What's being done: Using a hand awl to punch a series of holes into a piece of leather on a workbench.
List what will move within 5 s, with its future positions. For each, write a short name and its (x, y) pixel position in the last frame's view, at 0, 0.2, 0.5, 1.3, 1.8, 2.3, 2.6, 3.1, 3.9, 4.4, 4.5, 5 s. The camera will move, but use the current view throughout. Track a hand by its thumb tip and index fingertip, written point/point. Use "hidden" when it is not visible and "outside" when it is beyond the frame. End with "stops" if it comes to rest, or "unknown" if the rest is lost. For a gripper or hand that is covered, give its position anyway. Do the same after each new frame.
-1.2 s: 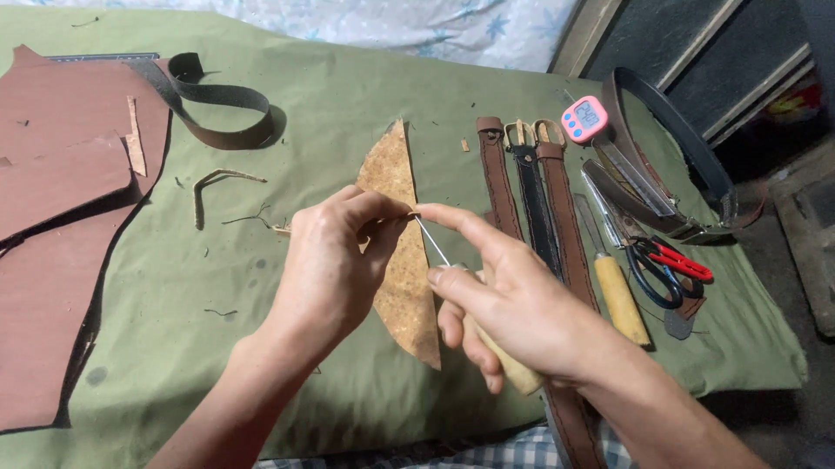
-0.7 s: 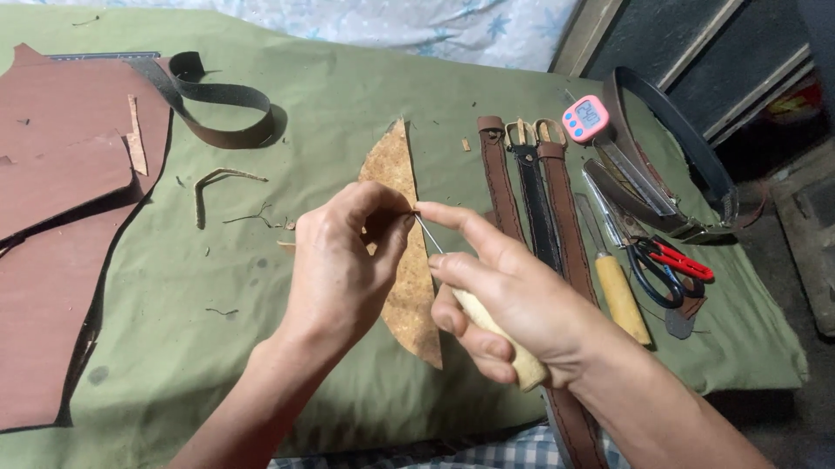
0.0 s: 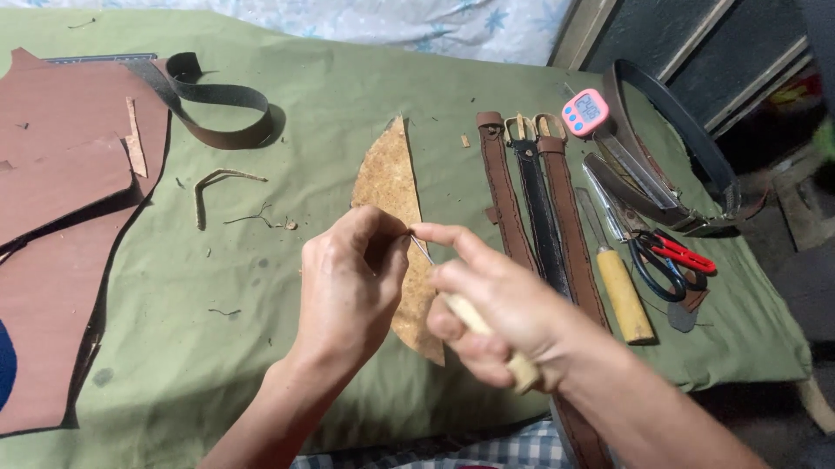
wooden-handled awl: (470, 315) (479, 285) (475, 326) (479, 291) (472, 329) (487, 288) (474, 306) (472, 273) (451, 259) (451, 274) (444, 262) (463, 266)
thin brown leather strip: (389, 248) (390, 245) (382, 287) (394, 246) (401, 246) (401, 245) (400, 243) (377, 209) (374, 186) stops
left hand: (400, 239)/(400, 244) (401, 240)/(402, 247) (410, 214)/(405, 246) (401, 234)/(389, 255) (402, 240)/(390, 261) (406, 241)/(397, 259) (400, 243)/(400, 252) (391, 198)/(388, 203) (372, 194)/(371, 203) (375, 196)/(373, 206) (372, 195)/(375, 203) (370, 194)/(367, 200)
right hand: (433, 275)/(411, 231) (450, 260)/(415, 233) (431, 275)/(416, 223) (449, 257)/(411, 225) (439, 282)/(408, 233) (456, 258)/(419, 236) (441, 268)/(413, 233) (434, 229)/(418, 201) (437, 248)/(440, 279) (444, 242)/(424, 275) (431, 249)/(440, 286) (462, 234)/(413, 270)

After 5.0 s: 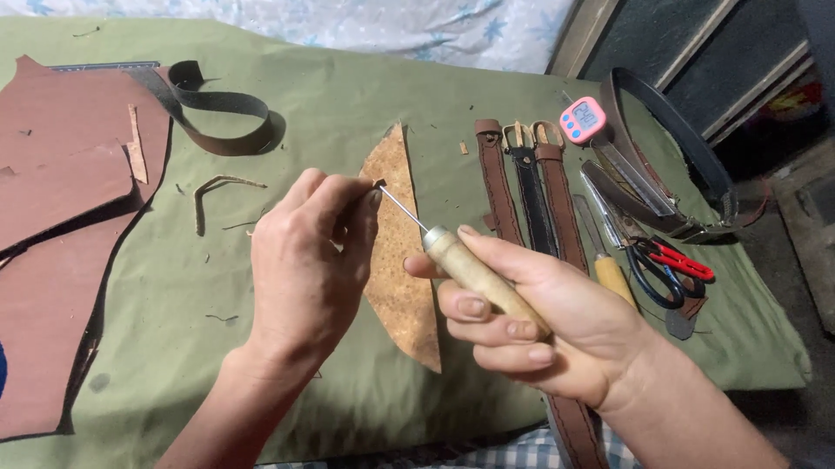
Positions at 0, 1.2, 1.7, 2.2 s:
thin brown leather strip: (376, 186) (407, 207) (417, 210) (416, 201)
left hand: (371, 196)/(368, 202) (374, 196)/(393, 186) (374, 184)/(399, 177) (369, 173)/(388, 163)
right hand: (462, 236)/(413, 272) (431, 255)/(436, 277) (465, 233)/(429, 254) (440, 226)/(418, 257)

